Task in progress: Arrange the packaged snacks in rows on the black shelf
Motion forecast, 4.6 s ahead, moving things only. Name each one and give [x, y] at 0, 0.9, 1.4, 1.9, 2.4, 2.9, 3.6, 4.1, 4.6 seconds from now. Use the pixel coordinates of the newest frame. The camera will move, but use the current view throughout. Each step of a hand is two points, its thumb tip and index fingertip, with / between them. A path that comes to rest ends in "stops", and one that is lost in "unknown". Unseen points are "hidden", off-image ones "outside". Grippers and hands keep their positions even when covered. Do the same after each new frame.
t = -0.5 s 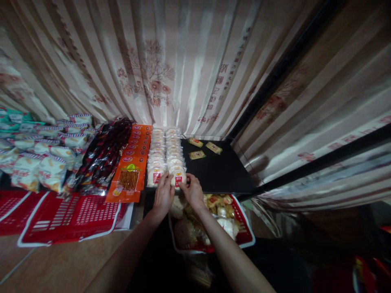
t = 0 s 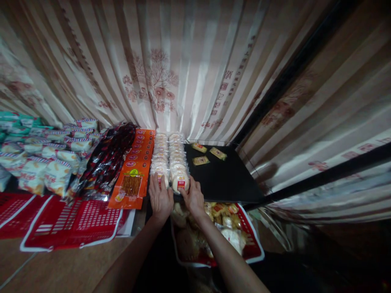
left hand: [169, 188]/[164, 176] [181, 188]/[183, 179] [183, 188]/[183, 179] [183, 188]/[183, 180] [182, 188]/[183, 180] [183, 186]/[182, 177] [183, 186]/[182, 175] [180, 189]/[183, 178] [209, 256]/[218, 245]
right hand: [182, 187]/[190, 176] [193, 175]/[192, 167] [172, 139]/[172, 134] unknown

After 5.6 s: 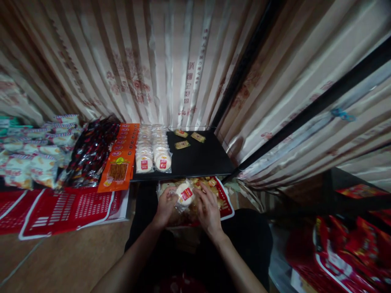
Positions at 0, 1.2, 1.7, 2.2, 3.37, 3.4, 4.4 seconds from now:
white rice cracker pack with red label: [185, 195] [143, 165] stops
left hand: [179, 195]/[178, 190] [145, 182]/[146, 172] [146, 181]/[147, 171] [145, 179]/[147, 168] [164, 204]/[168, 202] [167, 208]/[170, 204] [172, 198]/[175, 196]
right hand: [198, 199]/[193, 190] [150, 168]/[150, 163] [162, 166]/[164, 156] [162, 166]/[163, 155] [180, 196]/[176, 190] [182, 199]/[178, 192] [178, 206]/[177, 199]

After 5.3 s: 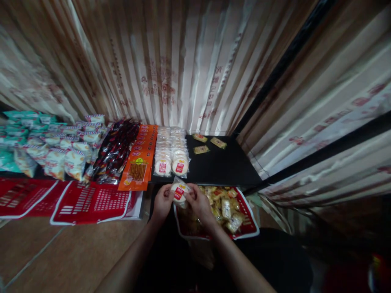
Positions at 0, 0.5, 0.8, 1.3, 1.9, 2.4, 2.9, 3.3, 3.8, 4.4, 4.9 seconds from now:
white rice cracker pack with red label: [179, 193] [162, 169] stops
white rice cracker pack with red label: hidden hidden hidden [180, 196] [182, 199] [185, 199] [197, 201] [194, 201] [178, 200] [182, 173] [180, 170]
left hand: [174, 190]/[173, 186] [164, 178]/[160, 169] [165, 176]/[161, 170] [166, 174]/[162, 169] [174, 201]/[178, 196] [180, 209]/[184, 197] [188, 202]/[186, 191] [186, 197]/[178, 186] [174, 198]/[178, 185] [178, 186]/[184, 178] [178, 187]/[180, 177]
right hand: [185, 193]/[185, 187] [169, 170]/[169, 160] [171, 170]/[168, 161] [184, 194]/[179, 192] [190, 202]/[186, 195] [190, 197]/[185, 194] [206, 199]/[201, 196] [203, 201]/[201, 204] [187, 200]/[191, 190] [188, 175]/[188, 174] [185, 174]/[188, 169]

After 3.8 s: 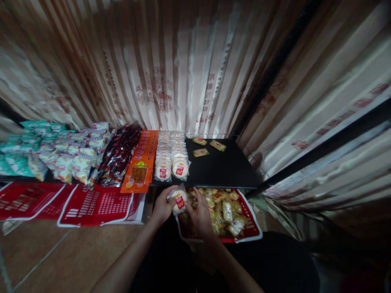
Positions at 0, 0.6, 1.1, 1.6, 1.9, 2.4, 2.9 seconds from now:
white rice cracker pack with red label: [178, 201] [182, 175] [180, 172] stops
white rice cracker pack with red label: hidden hidden hidden hidden [186, 201] [183, 205] [189, 209]
left hand: [174, 199]/[177, 187] [178, 188]/[183, 179] [177, 189]/[180, 179] [179, 192]/[181, 179] [180, 198]/[185, 191] [177, 210]/[181, 202] [184, 204]/[184, 204]
right hand: [187, 202]/[191, 191] [188, 177]/[187, 176] [185, 176]/[188, 171] [186, 176]/[189, 168] [194, 190]/[192, 183] [189, 210]/[184, 201] [191, 211]/[188, 203]

